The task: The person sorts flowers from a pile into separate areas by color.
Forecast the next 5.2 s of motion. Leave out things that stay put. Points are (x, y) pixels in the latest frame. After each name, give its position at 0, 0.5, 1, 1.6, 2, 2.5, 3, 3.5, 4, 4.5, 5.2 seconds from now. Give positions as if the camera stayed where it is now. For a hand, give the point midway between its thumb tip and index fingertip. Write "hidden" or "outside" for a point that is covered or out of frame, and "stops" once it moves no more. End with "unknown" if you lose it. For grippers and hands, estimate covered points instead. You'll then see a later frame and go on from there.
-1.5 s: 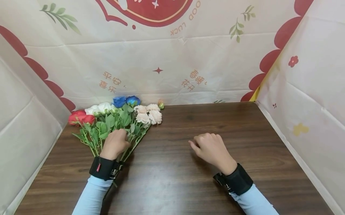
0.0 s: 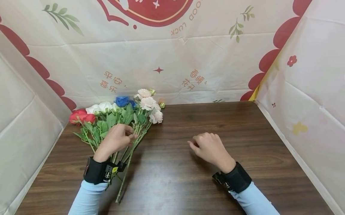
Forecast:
pale pink flower sprig with leaves: (142, 118) (160, 122) (169, 123) (171, 124) (185, 119) (215, 117) (243, 116) (247, 119) stops
left hand: (140, 139) (164, 144) (176, 145) (179, 144) (174, 139) (172, 139) (172, 139) (172, 140) (172, 140) (171, 139) (159, 137)
right hand: (199, 146) (178, 151) (174, 153) (177, 153) (194, 145) (227, 139) (255, 139) (262, 141) (266, 141) (268, 136) (216, 139)

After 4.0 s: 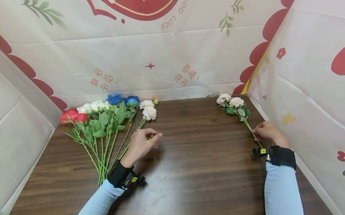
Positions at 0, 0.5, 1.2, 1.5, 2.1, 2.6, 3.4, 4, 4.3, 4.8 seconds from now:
pale pink flower sprig with bud: (146, 116) (146, 116) (146, 116) (146, 116) (146, 116) (146, 117) (147, 108) (167, 107) (176, 110) (174, 110)
left hand: (166, 136) (166, 136) (153, 133) (138, 138) (133, 141) (137, 138) (138, 134) (162, 138) (174, 144) (177, 146)
right hand: (258, 133) (259, 128) (209, 133) (205, 136) (203, 137) (202, 138) (201, 139) (181, 139) (175, 141) (176, 143)

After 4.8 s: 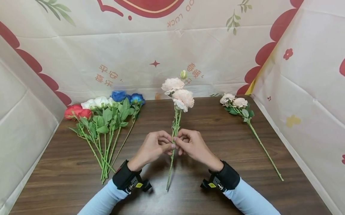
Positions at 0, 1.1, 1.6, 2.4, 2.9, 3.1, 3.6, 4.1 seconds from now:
pale pink flower sprig with bud: (178, 109) (228, 116) stops
dark blue rose with thin stem: (136, 106) (136, 106) (136, 106) (136, 106) (136, 106) (135, 105) (150, 94) (159, 74)
left hand: (180, 144) (175, 140) (172, 140) (132, 136) (128, 136) (128, 136) (140, 131) (153, 128)
right hand: (179, 141) (243, 138) (247, 137) (213, 141) (209, 145) (209, 145) (208, 145) (202, 142)

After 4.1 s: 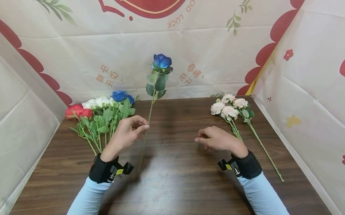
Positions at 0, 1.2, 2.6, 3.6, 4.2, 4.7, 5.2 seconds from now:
dark blue rose with thin stem: (160, 75) (188, 90) (205, 106) stops
blue rose with leafy stem: (120, 105) (120, 105) (120, 105) (120, 105) (123, 106) (131, 93) (132, 88)
left hand: (154, 128) (182, 146) (176, 140) (125, 139) (125, 137) (131, 130) (134, 127)
right hand: (203, 142) (187, 135) (220, 132) (203, 132) (202, 133) (201, 135) (199, 135)

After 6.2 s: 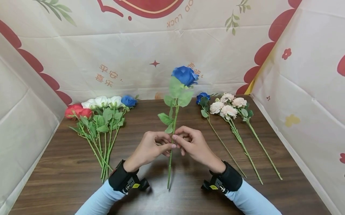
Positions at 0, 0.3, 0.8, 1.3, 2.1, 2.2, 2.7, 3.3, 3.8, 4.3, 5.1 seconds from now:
blue rose with leafy stem: (180, 93) (182, 94) (189, 94) (195, 104) stops
blue rose with curved stem: (126, 109) (126, 109) (126, 109) (126, 109) (126, 109) (126, 109) (126, 109) (126, 108) (127, 106) (124, 79) (137, 79)
left hand: (181, 145) (182, 146) (175, 138) (170, 134) (169, 136) (168, 136) (137, 130) (119, 133) (118, 132) (125, 116) (141, 119)
right hand: (178, 138) (179, 138) (196, 127) (207, 130) (209, 130) (209, 129) (203, 128) (197, 129) (196, 131) (196, 132) (193, 134)

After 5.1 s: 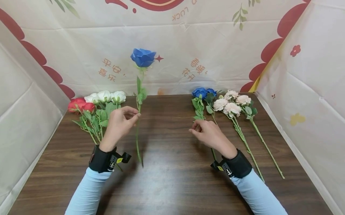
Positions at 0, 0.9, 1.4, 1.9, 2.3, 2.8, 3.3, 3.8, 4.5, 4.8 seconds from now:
blue rose with curved stem: (142, 74) (165, 83) (166, 83) (184, 98) (190, 100) stops
left hand: (145, 115) (174, 129) (172, 127) (171, 128) (167, 126) (164, 124) (137, 118) (120, 126) (117, 126) (117, 125)
right hand: (196, 131) (173, 152) (179, 146) (196, 137) (202, 138) (203, 138) (198, 134) (193, 139) stops

